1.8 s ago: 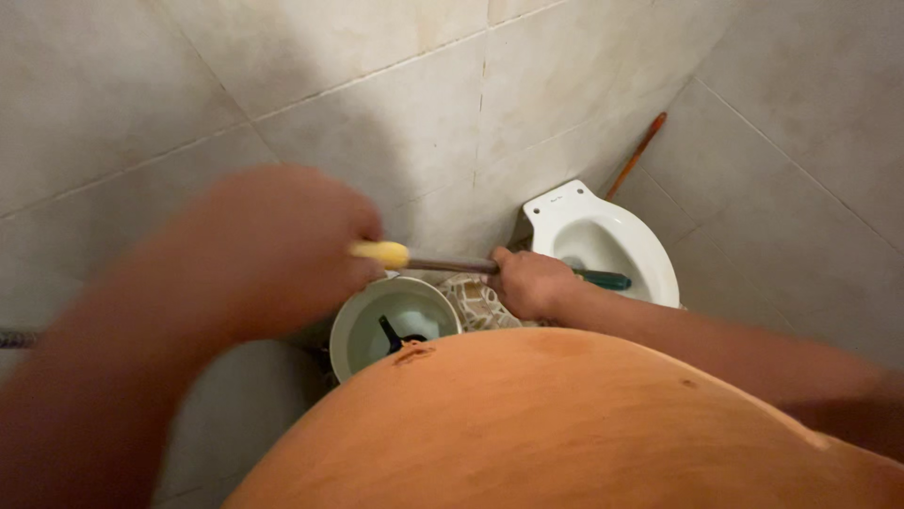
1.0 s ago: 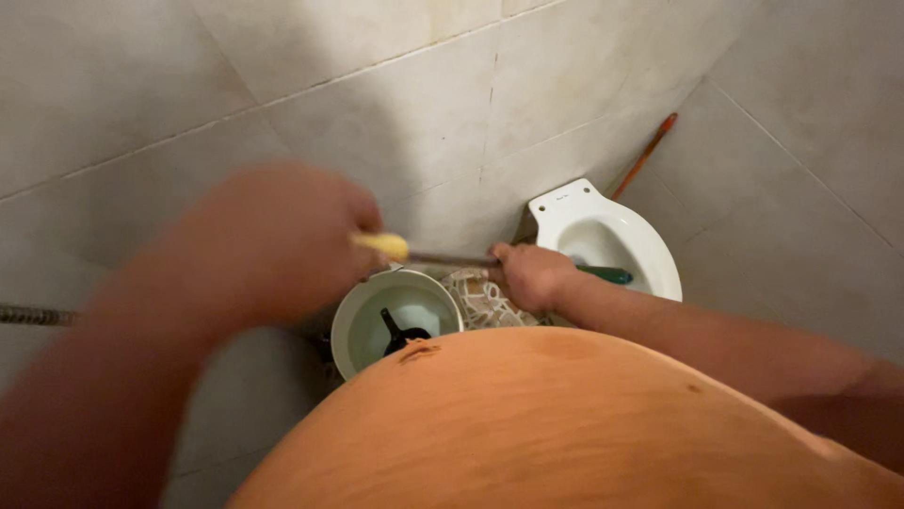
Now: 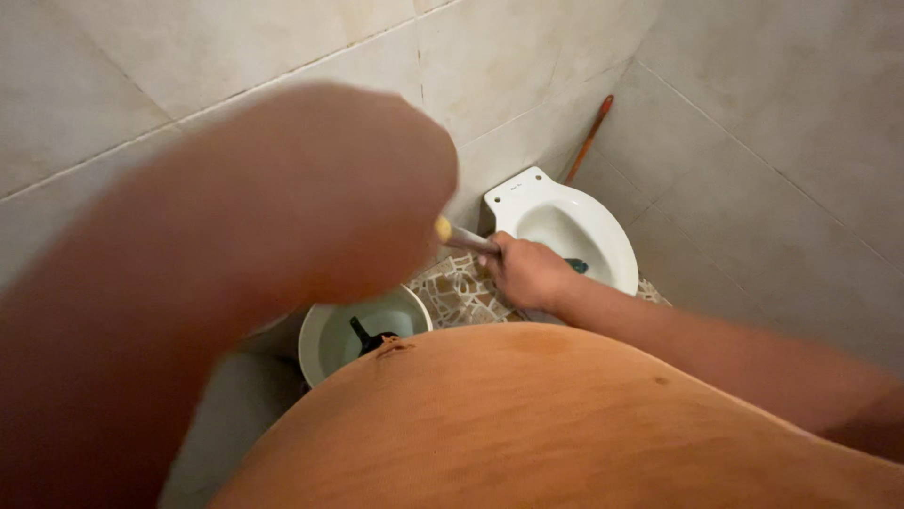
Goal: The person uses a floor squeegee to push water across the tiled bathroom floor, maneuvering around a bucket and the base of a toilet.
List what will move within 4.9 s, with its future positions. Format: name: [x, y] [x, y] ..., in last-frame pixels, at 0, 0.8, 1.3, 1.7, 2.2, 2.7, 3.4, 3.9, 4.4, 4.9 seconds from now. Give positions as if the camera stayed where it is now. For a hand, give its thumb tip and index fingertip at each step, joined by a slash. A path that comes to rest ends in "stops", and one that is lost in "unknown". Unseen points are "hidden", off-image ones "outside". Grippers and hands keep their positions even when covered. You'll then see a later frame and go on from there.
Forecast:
long-handled scrubber with metal pole, yellow grip and green head: [484, 246] [472, 253] [470, 249] [459, 247] [463, 262] [461, 253] [458, 249] [442, 251] [431, 254] [417, 259]
left hand: [398, 239]/[371, 244] [390, 271]/[341, 280] [409, 252]/[362, 250] [346, 252]/[315, 262] [383, 271]/[348, 302] [364, 262]/[332, 285] [343, 229]/[342, 221] [289, 237]/[280, 211] [289, 244]/[269, 219] [230, 263]/[228, 249]
right hand: [487, 261]/[494, 257] [480, 266]/[488, 255] [479, 261]/[483, 250] [469, 259]/[481, 254] [476, 275]/[473, 257] [482, 267]/[484, 253] [466, 262]/[483, 255] [452, 262]/[465, 247] [445, 262]/[463, 254] [448, 278]/[464, 263]

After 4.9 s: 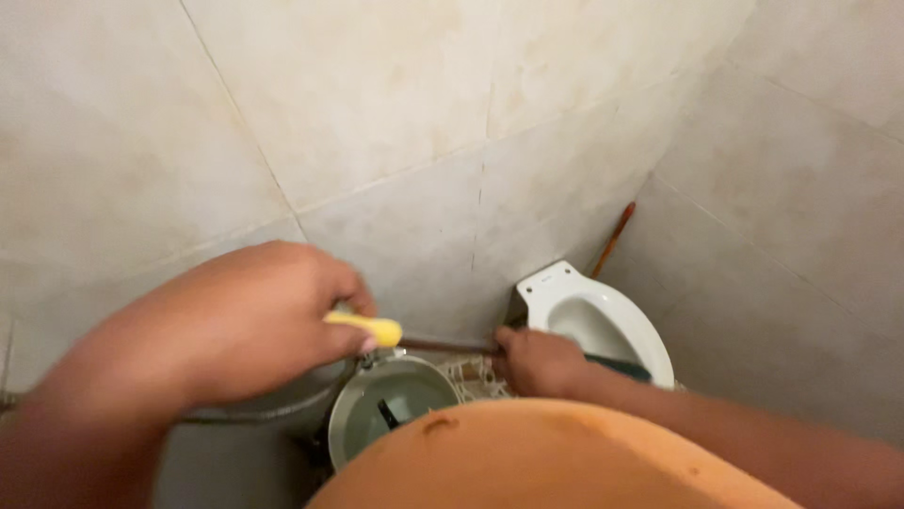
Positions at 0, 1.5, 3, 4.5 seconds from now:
long-handled scrubber with metal pole, yellow grip and green head: [480, 349] [474, 348] [456, 348] [471, 329]
left hand: [362, 350]/[351, 337] [405, 363]/[381, 352] [354, 353]/[345, 334] [369, 323]/[361, 317]
right hand: [496, 367]/[509, 353] [495, 370]/[493, 345] [482, 363]/[498, 355] [496, 341]/[506, 325]

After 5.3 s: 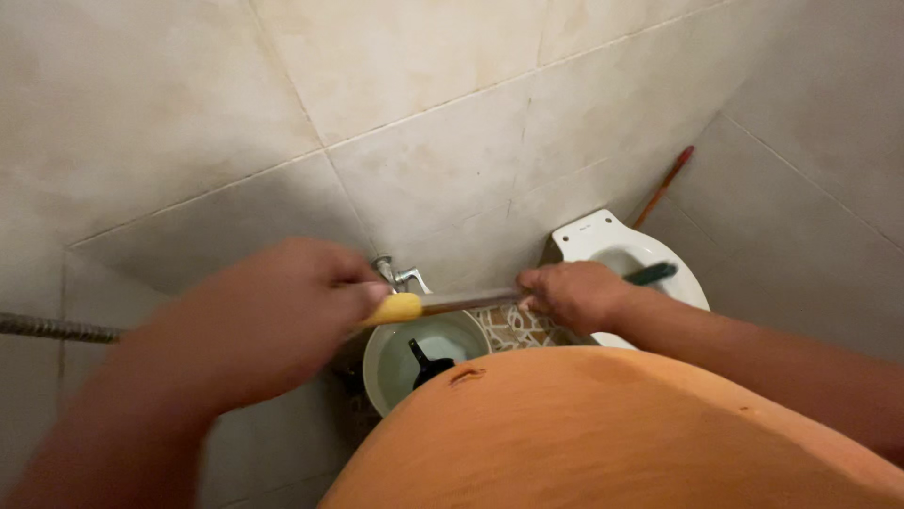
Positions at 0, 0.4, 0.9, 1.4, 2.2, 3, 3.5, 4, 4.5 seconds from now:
long-handled scrubber with metal pole, yellow grip and green head: [500, 300] [501, 298] [523, 290] [517, 285] [508, 289] [511, 296] [511, 296] [510, 276] [517, 263]
left hand: [369, 294]/[359, 315] [369, 292]/[364, 301] [421, 270]/[396, 265] [393, 270]/[384, 261] [364, 272]/[356, 266] [418, 288]/[401, 273] [391, 290]/[377, 278] [386, 274]/[371, 269] [377, 240]/[363, 266]
right hand: [526, 308]/[534, 297] [523, 311]/[530, 295] [537, 304]/[549, 294] [529, 300]/[546, 286] [530, 305]/[542, 291] [523, 309]/[532, 292] [523, 311]/[527, 290] [533, 286]/[539, 269] [536, 273]/[538, 257]

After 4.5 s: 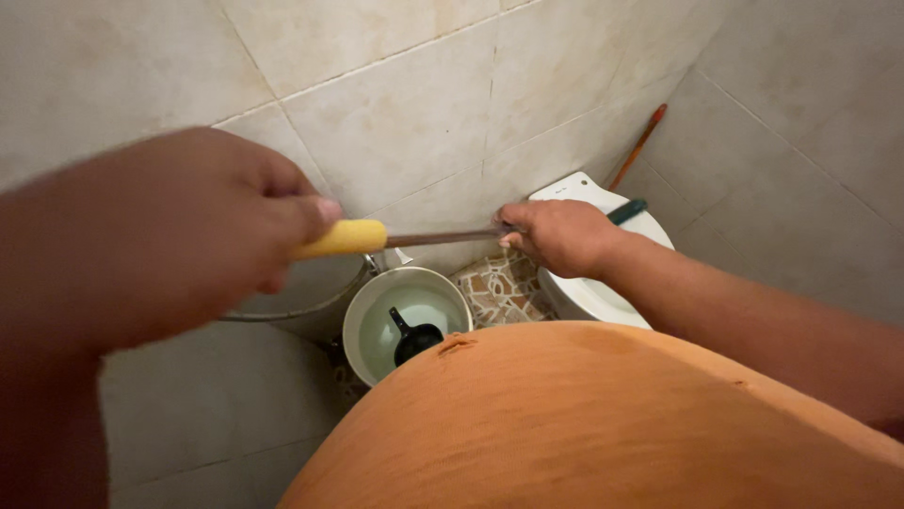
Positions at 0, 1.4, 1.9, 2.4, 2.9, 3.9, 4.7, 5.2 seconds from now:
long-handled scrubber with metal pole, yellow grip and green head: [483, 235] [514, 233] [520, 229] [508, 217] [536, 203] [547, 226] [514, 251] [535, 251]
left hand: [316, 215]/[307, 247] [360, 241]/[303, 282] [374, 236]/[330, 285] [360, 248]/[327, 265] [412, 231]/[381, 264] [398, 247]/[378, 221] [419, 292]/[398, 288] [455, 275]/[446, 276]
right hand: [506, 245]/[508, 228] [551, 244]/[544, 236] [553, 238]/[542, 229] [530, 223]/[522, 213] [556, 216]/[547, 203] [559, 238]/[566, 231] [533, 268]/[539, 256] [548, 263]/[565, 256]

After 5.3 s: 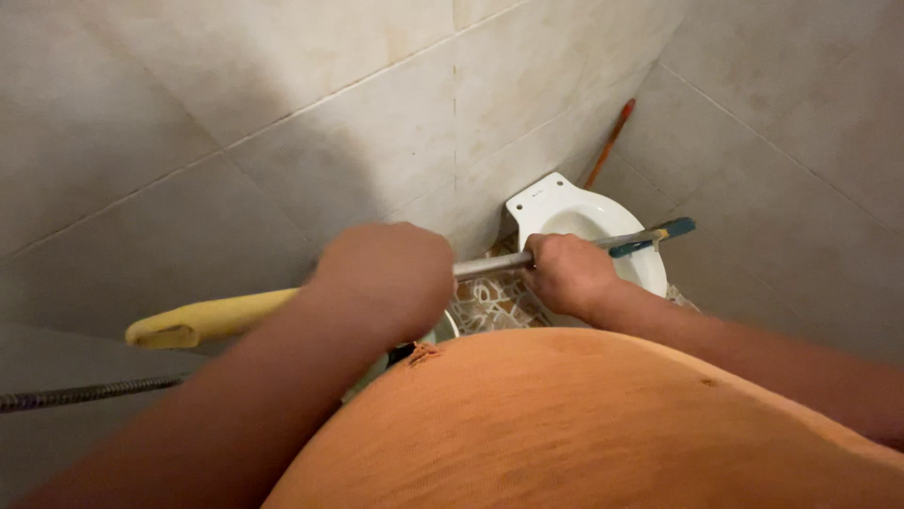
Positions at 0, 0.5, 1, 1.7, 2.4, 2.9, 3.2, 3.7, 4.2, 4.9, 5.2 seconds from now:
long-handled scrubber with metal pole, yellow grip and green head: [501, 263] [540, 241] [550, 234] [580, 235] [551, 235] [556, 248] [548, 245] [551, 254] [567, 257] [551, 265] [533, 235]
left hand: [421, 292]/[416, 296] [451, 277]/[445, 279] [483, 253]/[474, 263] [517, 241]/[504, 249] [474, 247]/[461, 255] [445, 288]/[445, 275] [478, 248]/[473, 255] [471, 259]/[456, 267] [474, 265]/[461, 272] [470, 266]/[460, 273] [463, 277]/[454, 282]
right hand: [521, 275]/[535, 264] [560, 250]/[572, 245] [568, 245]/[579, 241] [589, 247]/[601, 246] [569, 247]/[580, 250] [574, 263]/[586, 260] [568, 261]/[577, 271] [574, 270]/[587, 271] [584, 270]/[598, 273] [573, 274]/[585, 272] [545, 241]/[554, 240]

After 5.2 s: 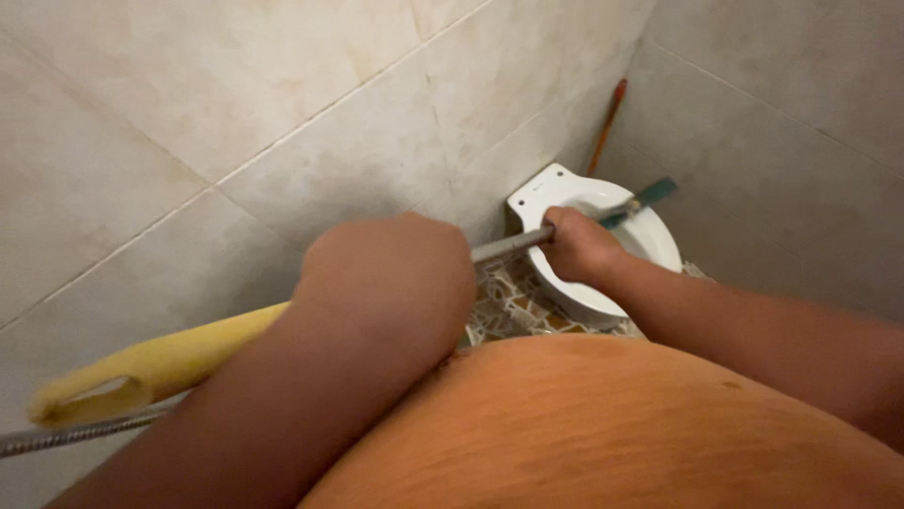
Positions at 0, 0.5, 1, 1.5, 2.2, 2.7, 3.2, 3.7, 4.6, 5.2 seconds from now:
long-handled scrubber with metal pole, yellow grip and green head: [520, 242] [482, 232] [461, 239] [446, 228] [432, 239] [416, 245] [447, 240] [448, 248] [425, 273] [406, 290]
left hand: [435, 299]/[430, 304] [395, 290]/[394, 296] [377, 293]/[357, 307] [363, 281]/[345, 280] [332, 304]/[336, 306] [317, 308]/[308, 316] [354, 324]/[352, 311] [345, 322]/[341, 326] [293, 305]/[286, 289] [253, 319]/[257, 291]
right hand: [540, 243]/[549, 241] [515, 227]/[520, 219] [500, 237]/[506, 224] [478, 225]/[486, 210] [468, 233]/[476, 224] [454, 239]/[462, 229] [477, 232]/[481, 218] [482, 242]/[487, 234] [457, 280]/[471, 271] [439, 299]/[466, 291]

